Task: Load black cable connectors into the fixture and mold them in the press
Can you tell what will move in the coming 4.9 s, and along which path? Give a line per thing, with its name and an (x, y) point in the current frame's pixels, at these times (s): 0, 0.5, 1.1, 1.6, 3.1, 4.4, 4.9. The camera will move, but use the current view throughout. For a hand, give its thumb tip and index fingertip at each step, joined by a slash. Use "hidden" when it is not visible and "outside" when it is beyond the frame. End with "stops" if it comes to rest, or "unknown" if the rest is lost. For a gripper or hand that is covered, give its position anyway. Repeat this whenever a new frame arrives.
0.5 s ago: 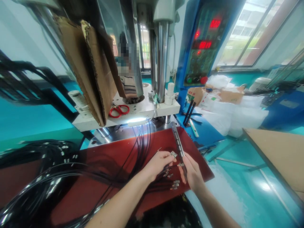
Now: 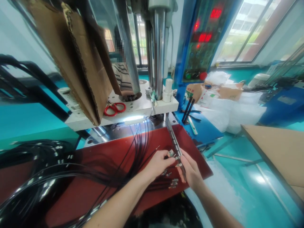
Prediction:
left hand: (175, 159)/(172, 162) (174, 159)/(171, 159) (176, 159)/(175, 162) (174, 155)/(172, 157) (173, 150)/(170, 154) (169, 143)/(167, 149) (169, 143)/(167, 149)

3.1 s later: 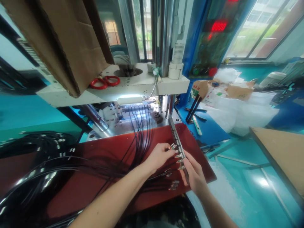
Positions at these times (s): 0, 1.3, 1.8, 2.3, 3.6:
small bunch of black cables: (109, 175) (105, 176) (104, 175) (99, 177) (100, 177)
left hand: (175, 151)/(172, 154) (172, 143)/(169, 149) (171, 143)/(169, 149) (165, 136)/(163, 136) (165, 136)/(163, 138)

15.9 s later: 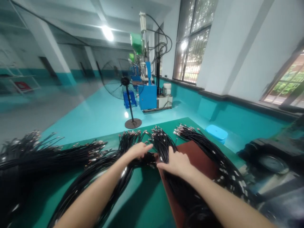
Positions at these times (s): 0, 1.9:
large bundle of black cables: (188, 190) (180, 180)
left hand: (153, 145)/(146, 154) (165, 129)/(166, 136)
right hand: (160, 165)/(170, 150) (161, 154)/(163, 146)

